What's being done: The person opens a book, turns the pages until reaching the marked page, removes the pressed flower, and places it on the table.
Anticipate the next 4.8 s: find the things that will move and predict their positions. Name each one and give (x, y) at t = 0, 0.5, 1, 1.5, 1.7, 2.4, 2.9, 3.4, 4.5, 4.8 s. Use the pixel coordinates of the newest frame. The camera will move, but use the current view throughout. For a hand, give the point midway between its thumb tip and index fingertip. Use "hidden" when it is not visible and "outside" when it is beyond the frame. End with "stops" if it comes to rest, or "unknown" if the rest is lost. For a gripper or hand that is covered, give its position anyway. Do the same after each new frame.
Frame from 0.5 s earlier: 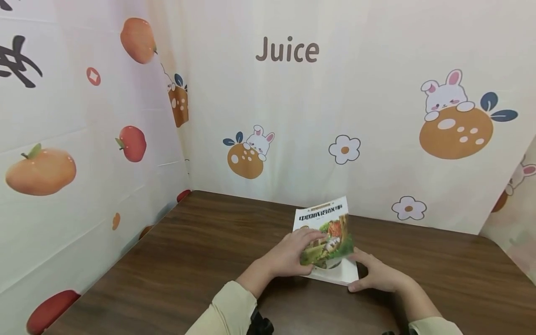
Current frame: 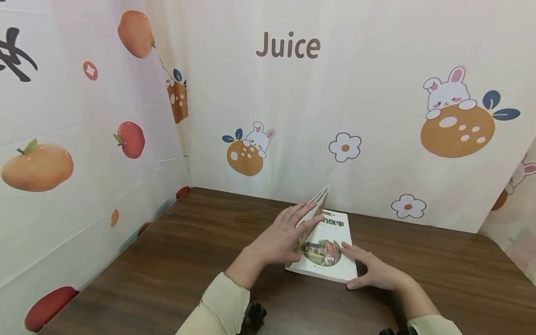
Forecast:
illustrated Chinese paperback book: (321, 242) (315, 237) (313, 235) (308, 237) stops
left hand: (314, 238) (291, 223) (269, 223) (260, 235) (265, 237) (311, 255) (319, 262) (321, 260) (286, 212) (272, 211)

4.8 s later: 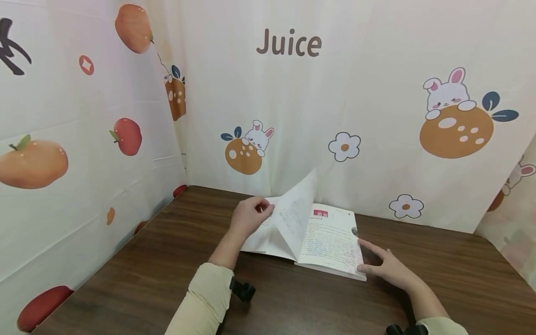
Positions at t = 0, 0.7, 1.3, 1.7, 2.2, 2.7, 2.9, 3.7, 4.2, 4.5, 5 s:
left hand: (271, 210) (242, 245) (307, 249) (309, 261) (305, 258) (311, 258) (313, 257) (322, 257) (311, 230) (302, 222) (286, 213)
right hand: (361, 254) (360, 257) (360, 257) (358, 257) (354, 260) (353, 256) (353, 253) (365, 238) (365, 238) (364, 239) (359, 243)

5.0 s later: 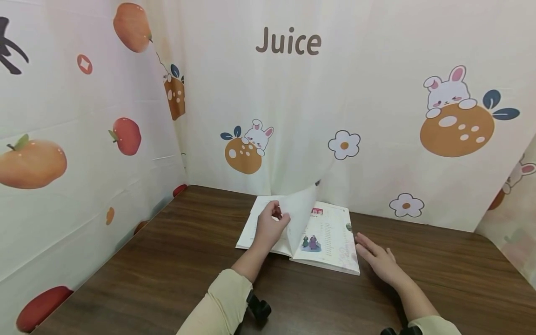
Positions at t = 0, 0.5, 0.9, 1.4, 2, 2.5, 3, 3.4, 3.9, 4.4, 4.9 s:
left hand: (286, 212) (263, 210) (243, 233) (249, 233) (304, 249) (308, 257) (311, 257) (316, 259) (322, 237) (301, 212) (278, 207)

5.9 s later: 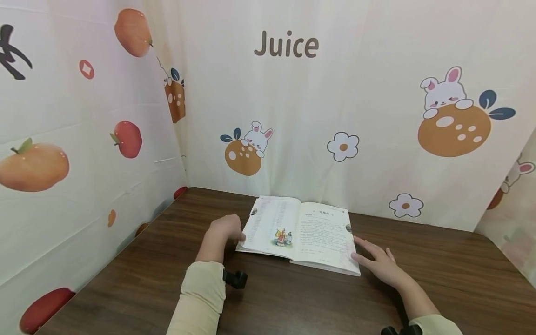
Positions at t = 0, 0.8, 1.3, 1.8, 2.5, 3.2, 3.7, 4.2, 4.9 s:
left hand: (238, 243) (301, 247) (304, 250) (312, 255) (317, 258) (318, 242) (301, 221) (270, 210) (240, 241)

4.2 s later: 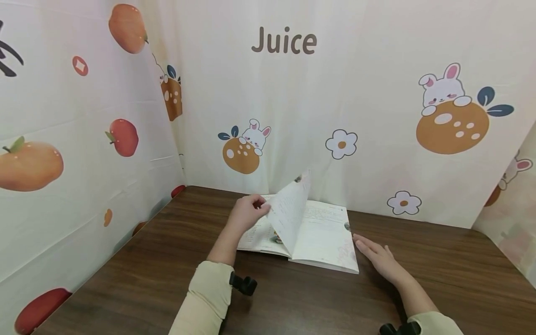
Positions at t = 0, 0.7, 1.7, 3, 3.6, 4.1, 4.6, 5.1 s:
left hand: (268, 209) (238, 240) (296, 238) (310, 255) (312, 256) (317, 257) stops

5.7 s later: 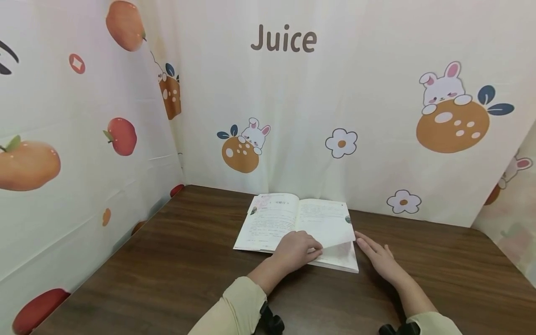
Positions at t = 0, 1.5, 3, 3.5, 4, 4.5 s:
left hand: (324, 254) (302, 216) (238, 238) (238, 244) (240, 243) (279, 228)

